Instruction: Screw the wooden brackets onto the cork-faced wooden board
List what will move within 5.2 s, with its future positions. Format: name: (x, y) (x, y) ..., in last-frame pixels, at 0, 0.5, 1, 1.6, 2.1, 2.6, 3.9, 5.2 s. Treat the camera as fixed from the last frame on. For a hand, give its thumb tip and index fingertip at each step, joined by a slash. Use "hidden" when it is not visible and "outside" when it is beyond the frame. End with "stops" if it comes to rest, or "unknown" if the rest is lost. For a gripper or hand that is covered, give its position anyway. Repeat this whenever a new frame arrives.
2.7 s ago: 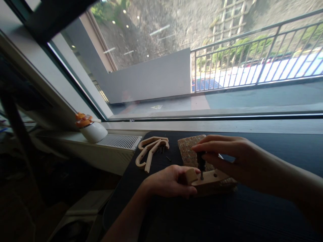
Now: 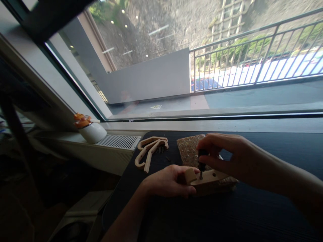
left hand: (198, 195)/(203, 178) (199, 195)/(202, 181) (200, 195)/(201, 181) (199, 195)/(202, 181) (197, 195)/(198, 187) (198, 195)/(202, 178) (198, 195)/(200, 184) (199, 196)/(203, 177)
right hand: (199, 158)/(199, 156) (203, 158)/(192, 154) (203, 158)/(193, 154) (201, 157)/(198, 154) (202, 161)/(186, 154) (200, 154)/(193, 150) (196, 161)/(196, 157) (203, 156)/(186, 144)

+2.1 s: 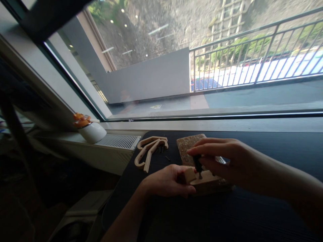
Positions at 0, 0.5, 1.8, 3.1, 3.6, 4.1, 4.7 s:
left hand: (197, 195)/(198, 187) (197, 195)/(202, 178) (197, 195)/(199, 184) (198, 196)/(202, 176) (199, 195)/(202, 179) (196, 194)/(202, 174) (197, 195)/(203, 178)
right hand: (201, 161)/(186, 154) (199, 154)/(192, 150) (195, 161)/(195, 157) (202, 156)/(186, 144) (201, 158)/(186, 151) (202, 157)/(190, 149) (202, 158)/(186, 149)

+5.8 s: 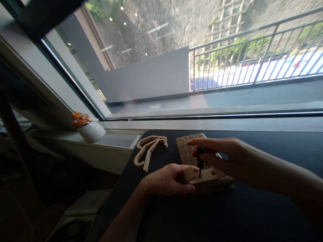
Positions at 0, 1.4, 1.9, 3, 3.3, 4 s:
right hand: (202, 156)/(186, 145) (200, 159)/(186, 151) (204, 158)/(189, 151) (200, 158)/(199, 157) (199, 159)/(194, 157) (200, 156)/(193, 151)

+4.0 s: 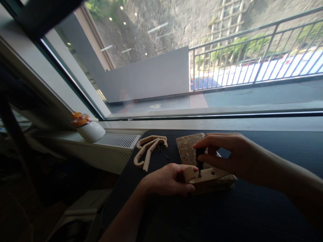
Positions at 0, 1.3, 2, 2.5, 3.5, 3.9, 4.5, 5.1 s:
small black-handled screwdriver: (200, 160) (199, 160) (196, 166) (203, 163) (200, 162) (204, 169) (205, 170) (204, 176)
wooden bracket with screw holes: (202, 175) (201, 176) (202, 179) (202, 183) (204, 187) stops
left hand: (198, 193)/(201, 179) (196, 193)/(201, 180) (199, 196)/(199, 181) (197, 190)/(193, 181) (196, 192)/(192, 184) (195, 192)/(191, 184) (195, 191)/(191, 182) (195, 193)/(191, 186)
right hand: (200, 156)/(193, 151) (195, 159)/(193, 152) (193, 158)/(181, 149) (202, 163)/(194, 144) (195, 153)/(195, 141) (209, 162)/(198, 147) (205, 166)/(202, 153) (195, 166)/(193, 156)

